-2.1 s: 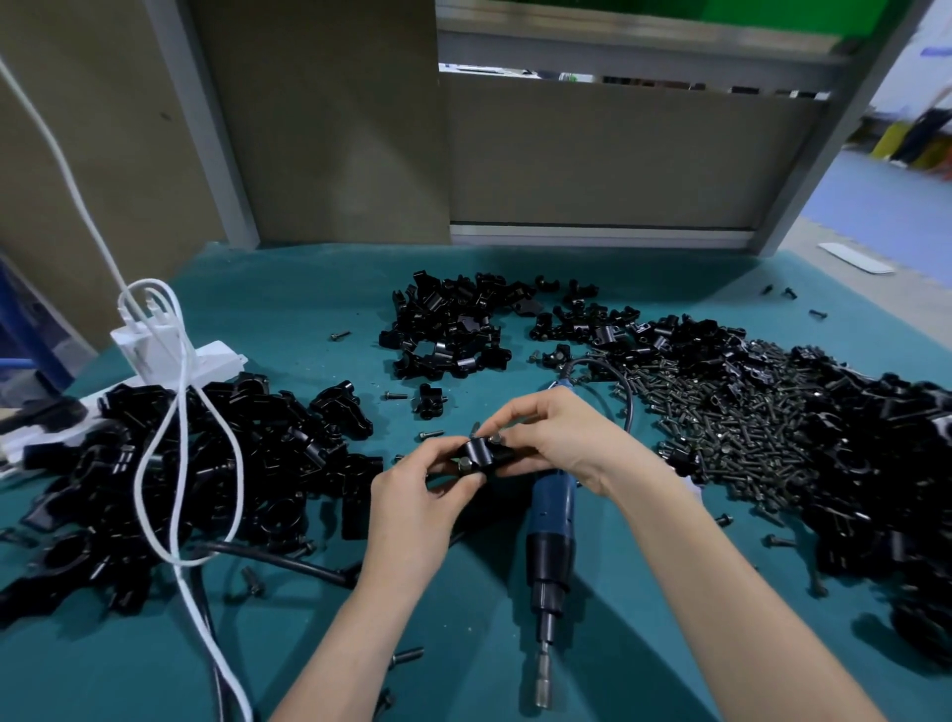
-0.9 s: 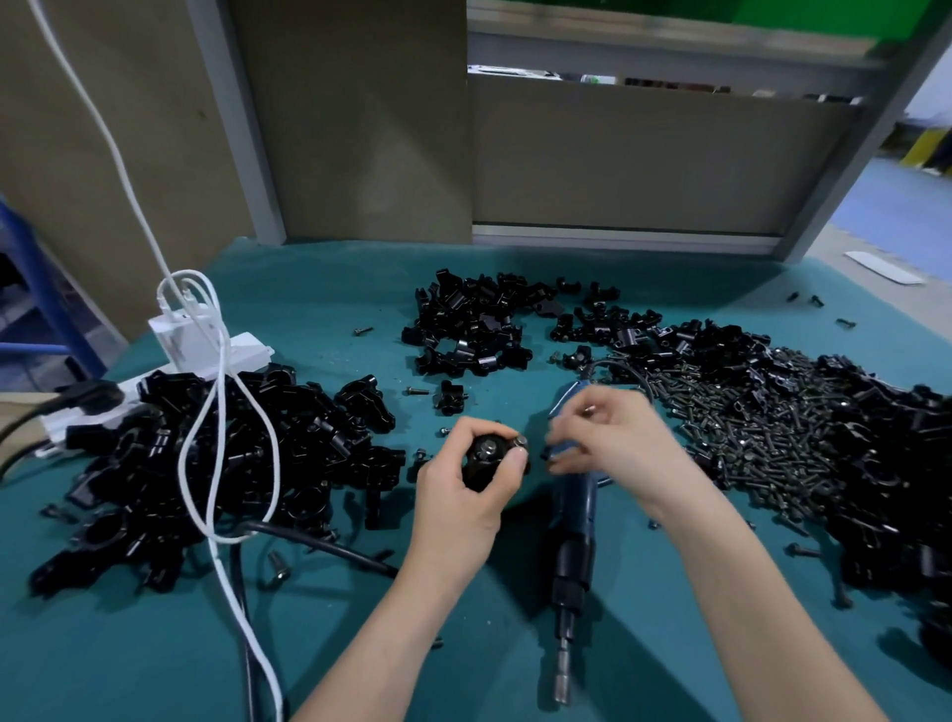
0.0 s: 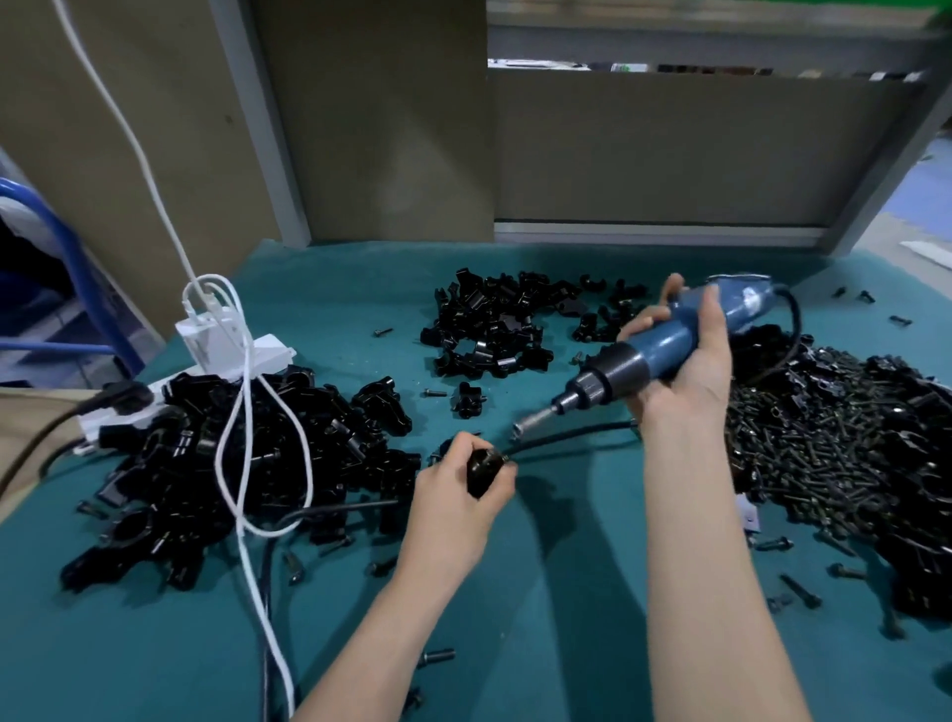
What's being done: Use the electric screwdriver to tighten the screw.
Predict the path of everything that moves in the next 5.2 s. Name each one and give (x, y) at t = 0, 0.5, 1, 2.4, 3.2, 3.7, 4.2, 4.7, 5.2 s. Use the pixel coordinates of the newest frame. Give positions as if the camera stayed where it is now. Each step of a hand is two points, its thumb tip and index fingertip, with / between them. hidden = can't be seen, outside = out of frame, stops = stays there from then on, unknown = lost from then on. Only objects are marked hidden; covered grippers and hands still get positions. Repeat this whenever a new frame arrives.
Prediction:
blue electric screwdriver: (665, 347) (664, 361) (668, 345) (658, 342) (678, 343) (718, 345) (708, 333) (700, 329) (695, 331)
black plastic clamp assembly: (485, 469) (494, 473) (498, 482) (495, 486) (507, 495) (507, 489) (513, 501) stops
left hand: (510, 465)/(495, 475) (520, 471)/(505, 476) (525, 482)/(505, 487) (527, 482)/(507, 492) (541, 498)/(530, 504) (530, 485)/(535, 490) (531, 468)/(531, 495) (518, 470)/(516, 500) (514, 469)/(517, 497)
right hand: (697, 285)/(665, 279) (685, 301)/(679, 312) (678, 285)/(681, 299) (665, 293)/(664, 291) (706, 302)/(679, 283) (737, 294)/(726, 291) (708, 287)/(702, 285) (700, 288)/(696, 285) (694, 291)/(690, 289)

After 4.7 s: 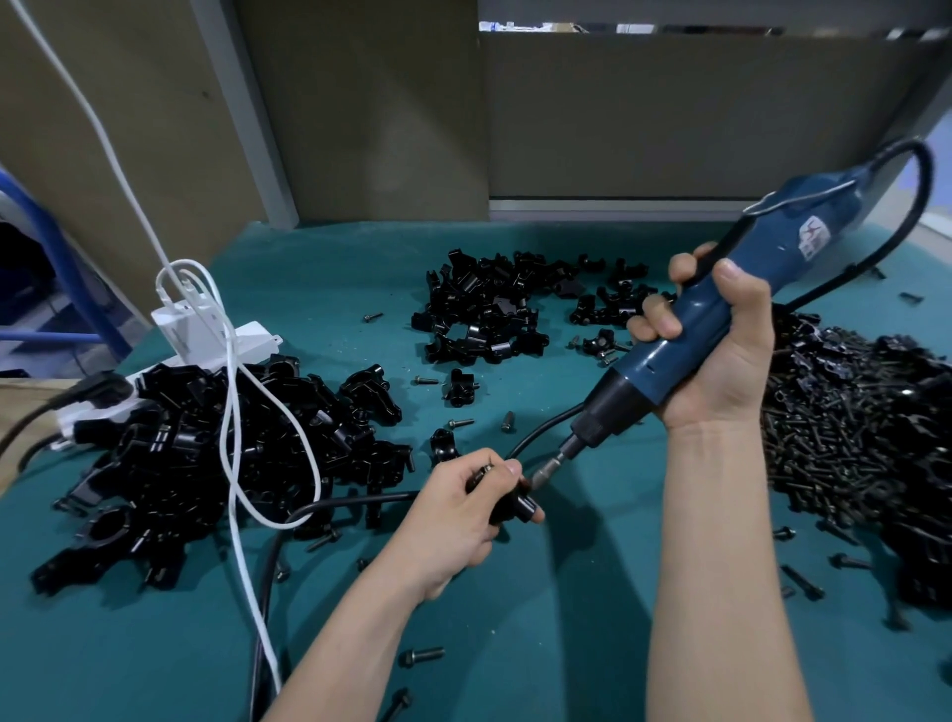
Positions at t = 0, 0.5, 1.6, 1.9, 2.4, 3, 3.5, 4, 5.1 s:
blue electric screwdriver: (702, 314) (697, 316) (694, 336) (698, 345) (711, 356) (699, 351) (696, 356) stops
black plastic clamp assembly: (506, 496) (503, 494) (494, 537) (493, 529) (514, 513) (518, 512) (511, 498) (515, 502) (518, 503)
left hand: (510, 461)/(508, 493) (506, 461)/(509, 489) (525, 471)/(534, 504) (519, 518)/(524, 489) (532, 479)/(563, 469) (546, 552)/(572, 479) (558, 506)/(531, 498) (561, 511)/(509, 528) (571, 505)/(567, 546)
right hand: (703, 267)/(698, 264) (696, 271)/(691, 268) (726, 286)/(683, 267) (728, 283)/(702, 285) (752, 292)/(728, 289) (722, 289)/(704, 292) (715, 293)/(704, 302) (711, 298)/(700, 302) (732, 302)/(710, 296)

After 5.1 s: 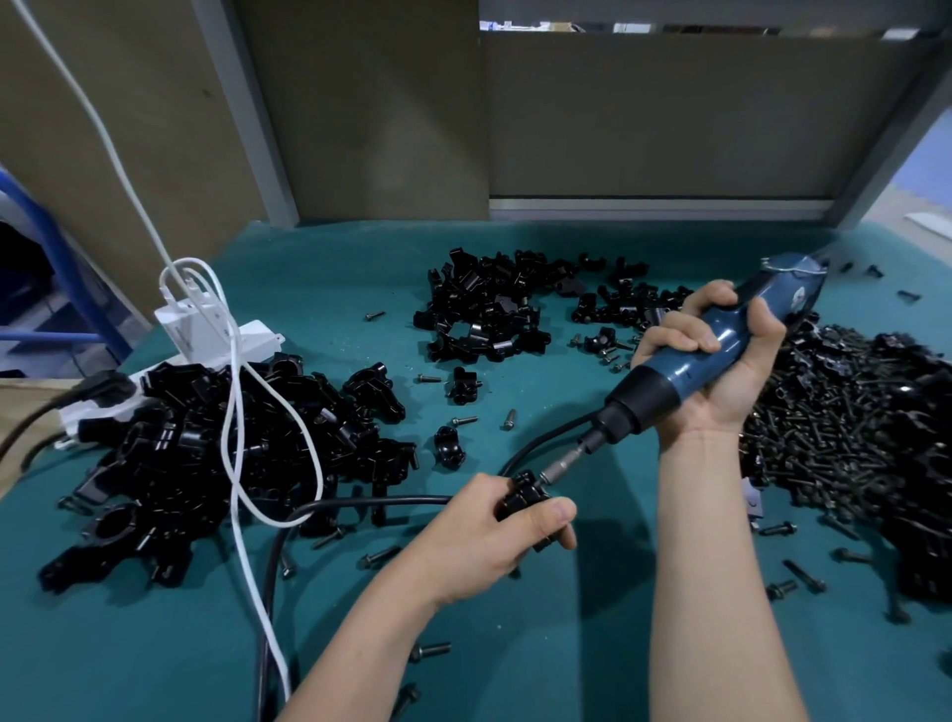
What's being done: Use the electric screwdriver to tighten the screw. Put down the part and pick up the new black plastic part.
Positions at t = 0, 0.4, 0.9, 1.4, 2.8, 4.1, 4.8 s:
blue electric screwdriver: (699, 356) (688, 354) (684, 356) (679, 355) (657, 402) (614, 418) (614, 418)
black plastic clamp assembly: (524, 499) (523, 500) (520, 499) (521, 500) (361, 372) hidden hidden
left hand: (577, 500)/(573, 541) (577, 504)/(564, 542) (569, 504)/(559, 541) (571, 505)/(557, 541) (376, 388)/(372, 340) (696, 310)/(652, 296) (669, 311)/(657, 313)
right hand: (735, 299)/(712, 293) (727, 300)/(702, 292) (723, 300)/(696, 294) (719, 305)/(691, 296) (699, 330)/(639, 349) (640, 345)/(632, 332) (665, 348)/(657, 344)

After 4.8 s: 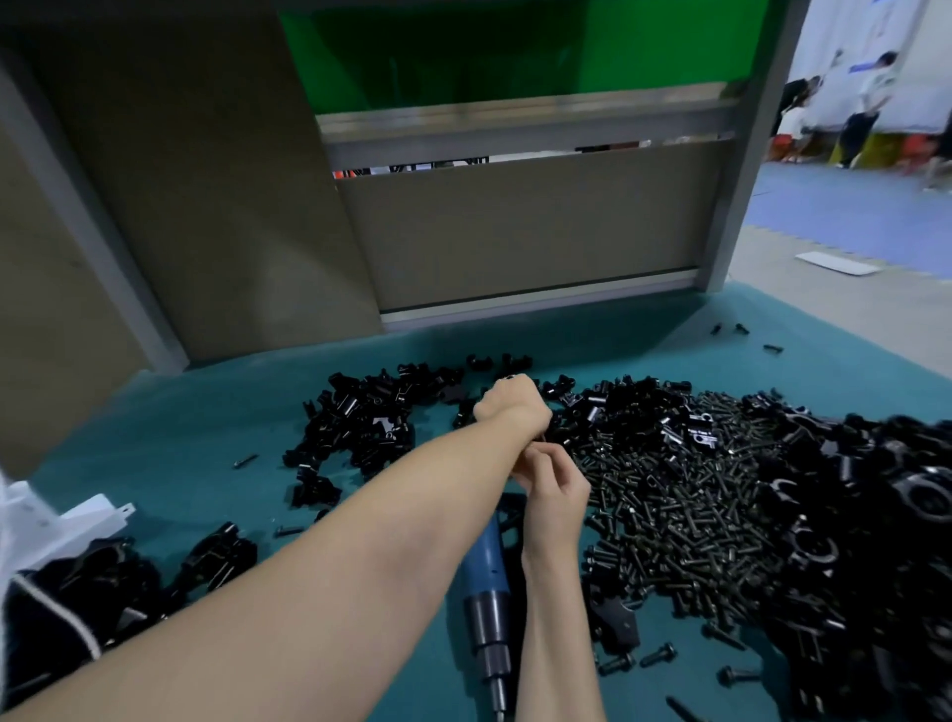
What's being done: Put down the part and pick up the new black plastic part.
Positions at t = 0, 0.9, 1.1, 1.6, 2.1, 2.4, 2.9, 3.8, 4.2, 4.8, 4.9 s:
black plastic clamp body: hidden (338, 623) (368, 653) (355, 678) (362, 675) (363, 674) (365, 664) (371, 666) (373, 664) (369, 668) (365, 672)
black plastic clamp cap: hidden (402, 564) (400, 602) (374, 667) (386, 662) (384, 663) (383, 652) (388, 656) (388, 654) (384, 659) (380, 662)
left hand: (543, 407)/(534, 410) (366, 630)/(343, 557) (387, 683)/(378, 597) (381, 709)/(396, 613) (369, 717)/(374, 631) (361, 708)/(367, 650) (354, 692)/(362, 649) (369, 708)/(367, 650) (367, 701)/(365, 653) (365, 706)/(365, 653) (357, 715)/(365, 654)
right hand: (528, 455)/(514, 455) (401, 563)/(380, 525) (377, 626)/(354, 580) (345, 698)/(339, 658) (357, 702)/(354, 649) (354, 699)/(339, 648) (371, 680)/(357, 621) (381, 692)/(374, 635) (633, 513)/(615, 508) (662, 587)/(657, 581) (665, 569)/(663, 570)

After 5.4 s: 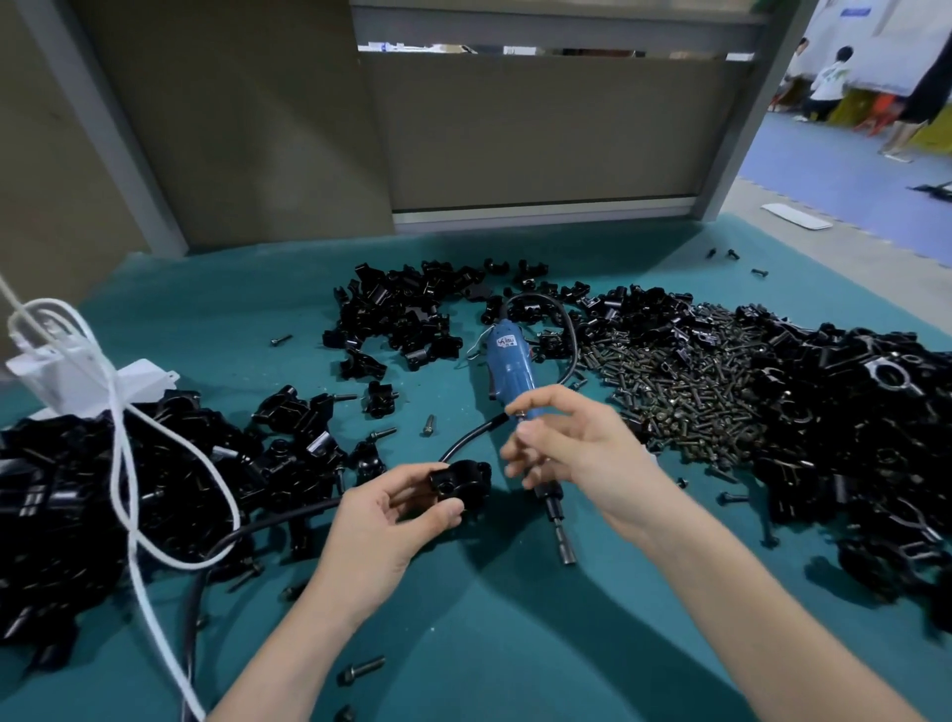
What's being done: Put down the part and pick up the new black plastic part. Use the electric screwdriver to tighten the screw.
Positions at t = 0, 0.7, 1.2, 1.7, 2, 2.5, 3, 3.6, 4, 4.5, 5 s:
blue electric screwdriver: (519, 399) (519, 399) (519, 399) (519, 399) (519, 399) (519, 399) (519, 399) (519, 399) (519, 399) (538, 381) (559, 314)
black plastic clamp body: (461, 485) (468, 487) (463, 482) (463, 491) (459, 496) (461, 492) (454, 475) (415, 479) (390, 484) (387, 483) (379, 486)
black plastic clamp cap: (473, 478) (478, 480) (475, 475) (477, 490) (474, 485) (470, 476) (467, 468) (424, 464) (386, 471) (375, 472) (361, 478)
dark metal screw: (521, 415) (496, 474) hidden hidden hidden hidden hidden hidden hidden hidden hidden
dark metal screw: hidden hidden (674, 484) (461, 475) (443, 482) (443, 480) (433, 471) hidden hidden hidden hidden
left hand: (461, 509)/(457, 473) (463, 512)/(460, 474) (458, 506)/(459, 471) (472, 506)/(470, 476) (470, 504)/(471, 483) (473, 505)/(469, 471) (456, 499)/(457, 469) (457, 474)/(447, 425) (422, 463)/(425, 463) (403, 459)/(429, 480) (390, 460)/(421, 490)
right hand: (521, 427)/(507, 416) (501, 457)/(477, 452) (692, 495)/(676, 480) (472, 455)/(454, 461) (456, 462)/(439, 460) (446, 467)/(436, 467) (460, 481)/(438, 427) (436, 495)/(428, 464) (448, 470)/(457, 442) (507, 360)/(517, 379) (572, 250)/(548, 245)

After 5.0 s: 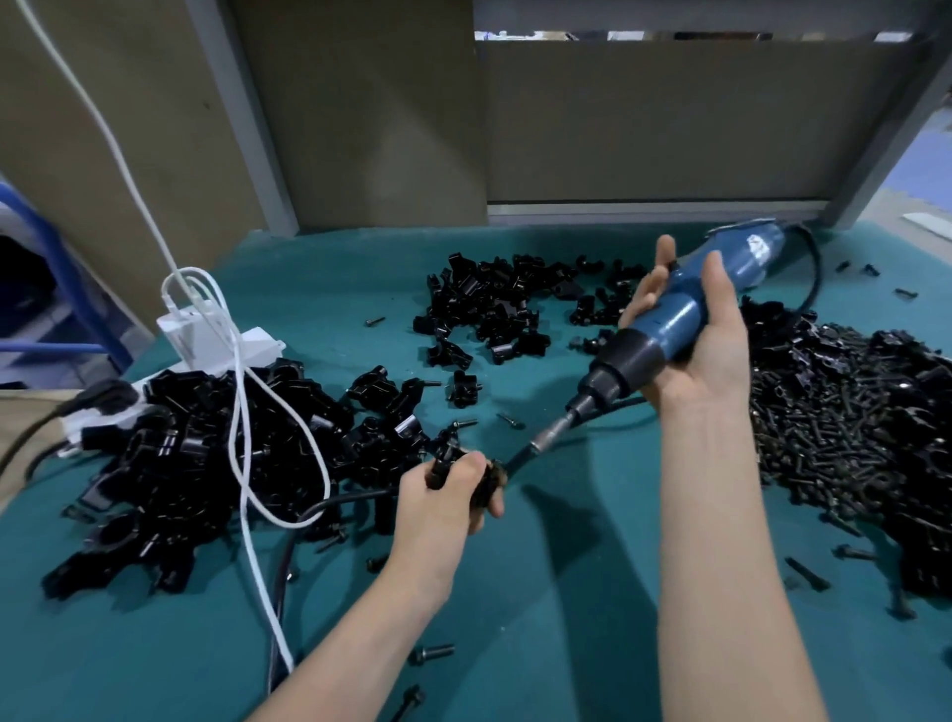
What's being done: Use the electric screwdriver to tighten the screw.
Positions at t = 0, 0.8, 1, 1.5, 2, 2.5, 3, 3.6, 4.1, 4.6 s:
blue electric screwdriver: (671, 323) (664, 291) (665, 292) (667, 293) (721, 320) (685, 293) (675, 293) (670, 296) (672, 294) (661, 301)
black plastic clamp body: (463, 476) (468, 482) (468, 482) (467, 483) (501, 492) (495, 492) (490, 494) stops
black plastic clamp cap: (446, 466) (453, 469) (453, 468) (451, 465) (500, 483) (493, 485) (489, 487) stops
left hand: (474, 452)/(505, 488) (488, 469)/(501, 500) (489, 467)/(503, 502) (489, 467)/(499, 505) (541, 504)/(530, 510) (532, 502)/(508, 504) (543, 499)/(520, 500) (531, 500)/(509, 498) (527, 495)/(515, 492) (523, 495)/(511, 497)
right hand: (695, 254)/(665, 247) (629, 257)/(636, 241) (632, 259)/(639, 244) (635, 252)/(639, 239) (762, 272)/(733, 237) (670, 250)/(668, 231) (658, 251)/(658, 233) (655, 255)/(654, 237) (678, 257)/(657, 229) (648, 266)/(649, 238)

